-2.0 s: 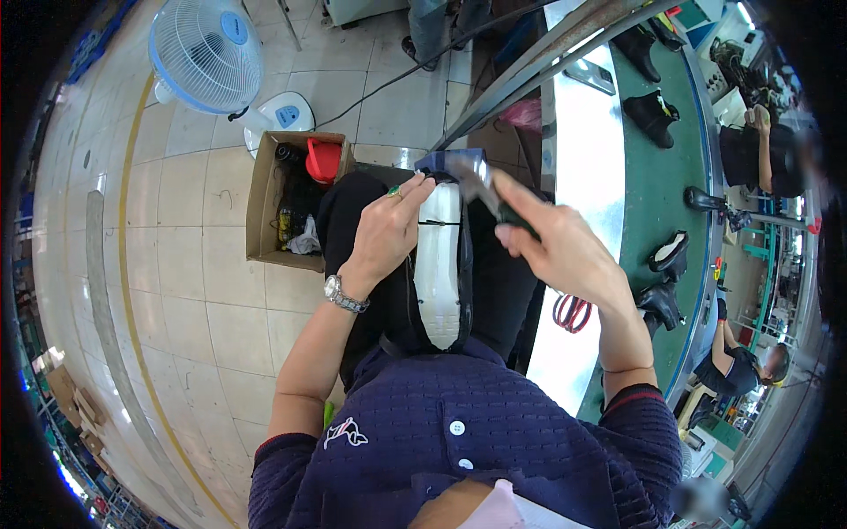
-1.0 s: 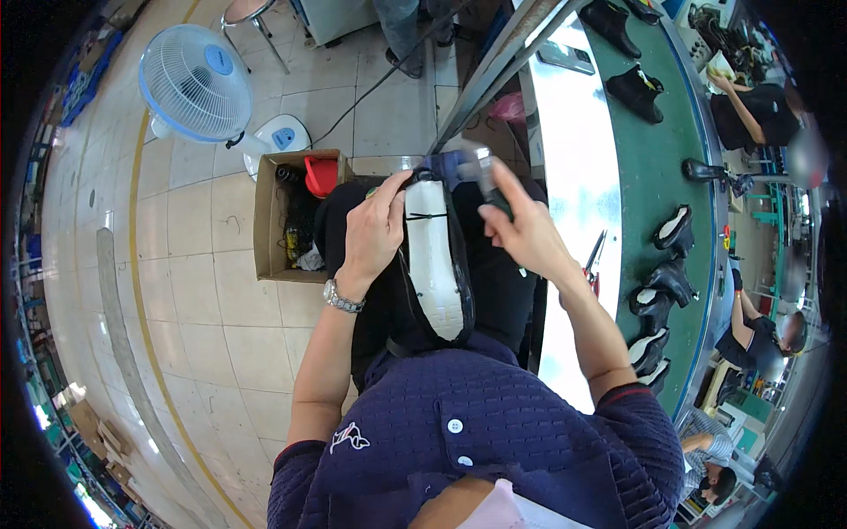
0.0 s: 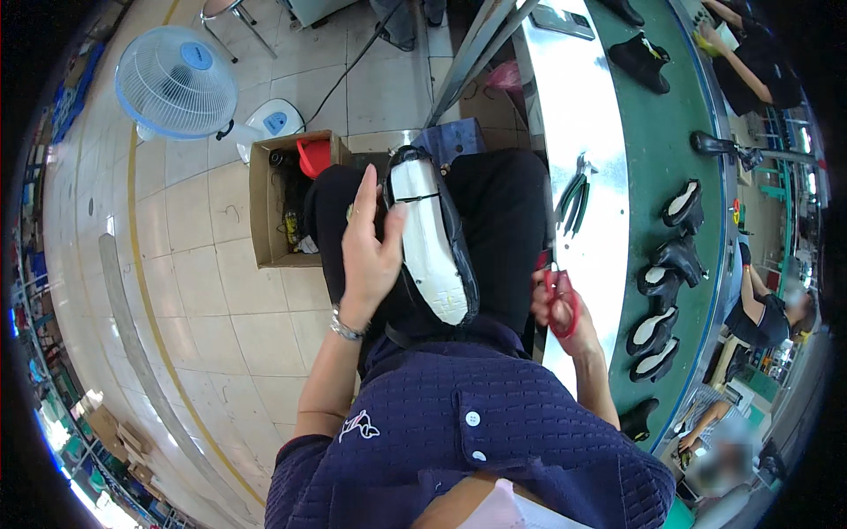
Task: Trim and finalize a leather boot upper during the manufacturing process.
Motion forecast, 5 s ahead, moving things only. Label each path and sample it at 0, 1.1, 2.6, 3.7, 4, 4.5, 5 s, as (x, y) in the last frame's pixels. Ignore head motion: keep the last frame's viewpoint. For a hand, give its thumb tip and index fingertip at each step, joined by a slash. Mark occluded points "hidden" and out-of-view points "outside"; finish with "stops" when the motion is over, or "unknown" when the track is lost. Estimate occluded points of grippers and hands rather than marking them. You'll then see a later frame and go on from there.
black leather boot with white insole: (430, 241) (448, 242) (497, 150) (493, 145) (491, 142) (488, 138) (484, 135)
green-handled lasting pliers: (576, 193) (576, 193) (556, 178) (562, 120) (554, 120) (537, 121) (517, 133)
red-handled scissors: (557, 284) (597, 266) (598, 258) stops
thin black tie cord: (414, 198) (224, 165) hidden hidden hidden hidden hidden
left hand: (401, 209)/(372, 172) (219, 194)/(211, 177) (495, 112)/(471, 115) (491, 179)/(490, 132) (492, 174)/(490, 131) (493, 170)/(487, 129) (496, 169)/(489, 142)
right hand: (554, 300)/(536, 276) (589, 278)/(603, 275) (542, 176)/(534, 131) (544, 142)/(547, 96) (539, 144)/(542, 103) (531, 142)/(534, 91) (518, 153)/(514, 99)

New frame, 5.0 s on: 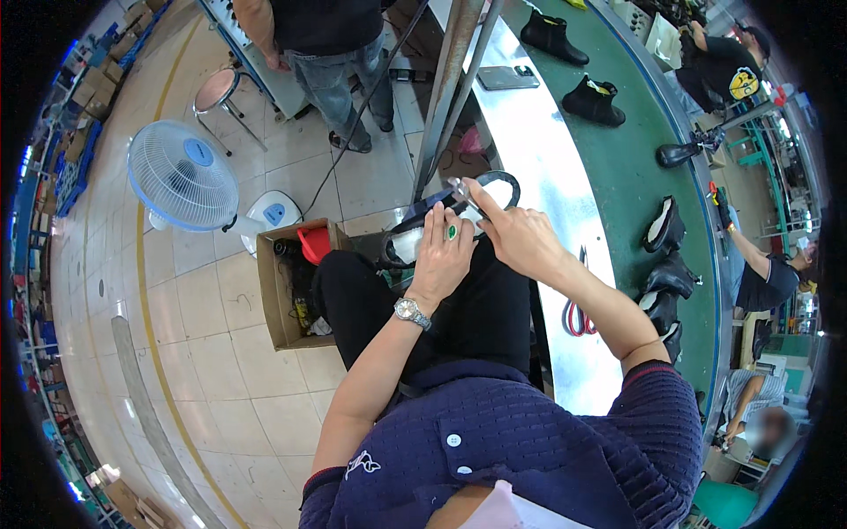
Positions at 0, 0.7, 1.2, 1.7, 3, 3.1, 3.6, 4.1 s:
black leather boot with white insole: (453, 222) (454, 217) (454, 214) (448, 218) (393, 302) (395, 300) (404, 294) (396, 307)
green-handled lasting pliers: (482, 212) (468, 222) (456, 223) (437, 216) (441, 301) (433, 307) (451, 319) (411, 244)
left hand: (473, 243)/(463, 221) (447, 246)/(433, 209) (428, 254)/(410, 210) (422, 262)/(393, 209) (383, 313)/(382, 306) (396, 317)/(389, 306) (387, 287)/(398, 270) (413, 280)/(406, 252)
right hand: (487, 227)/(475, 180) (474, 232)/(461, 185) (459, 235)/(448, 183) (441, 240)/(432, 186) (456, 321)/(423, 284) (453, 325)/(412, 294) (462, 332)/(418, 304) (420, 271)/(370, 241)

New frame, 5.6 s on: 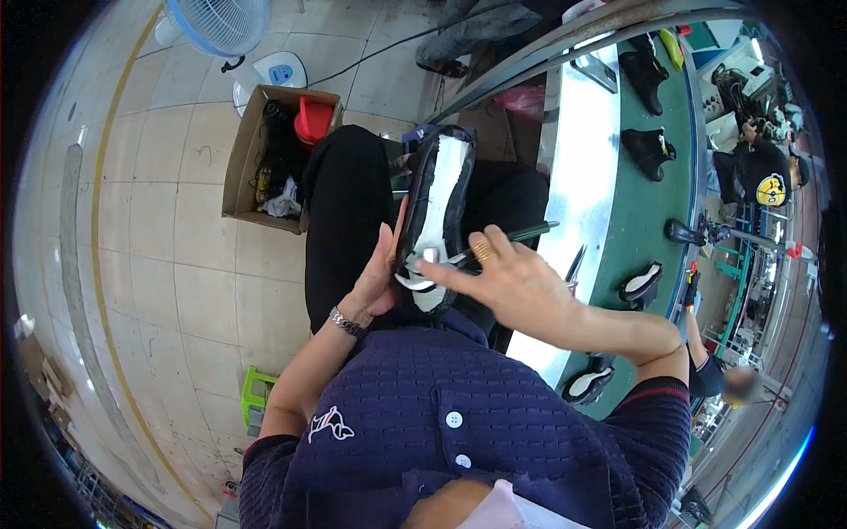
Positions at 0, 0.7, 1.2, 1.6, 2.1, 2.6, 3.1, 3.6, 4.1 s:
black leather boot with white insole: (435, 218) (432, 222) (428, 224) (429, 223) (429, 222) (427, 221) (427, 220) (471, 178) (538, 208)
green-handled lasting pliers: (470, 257) (442, 241) (476, 254) (456, 274) (435, 305) (446, 293) (535, 210) (581, 245) (581, 245)
left hand: (378, 223)/(422, 219) (423, 258)/(408, 200) (380, 240)/(414, 231) (389, 242)/(401, 215) (414, 308)/(414, 256) (423, 309)/(420, 285) (434, 231)/(410, 185) (458, 272)/(442, 170) (518, 293)/(519, 228)
right hand: (482, 276)/(419, 265) (453, 252)/(413, 213) (497, 257)/(440, 242) (480, 278)/(416, 261) (447, 306)/(390, 291) (453, 300)/(398, 279) (517, 221)/(541, 179) (531, 244)/(557, 218) (504, 310)/(507, 259)

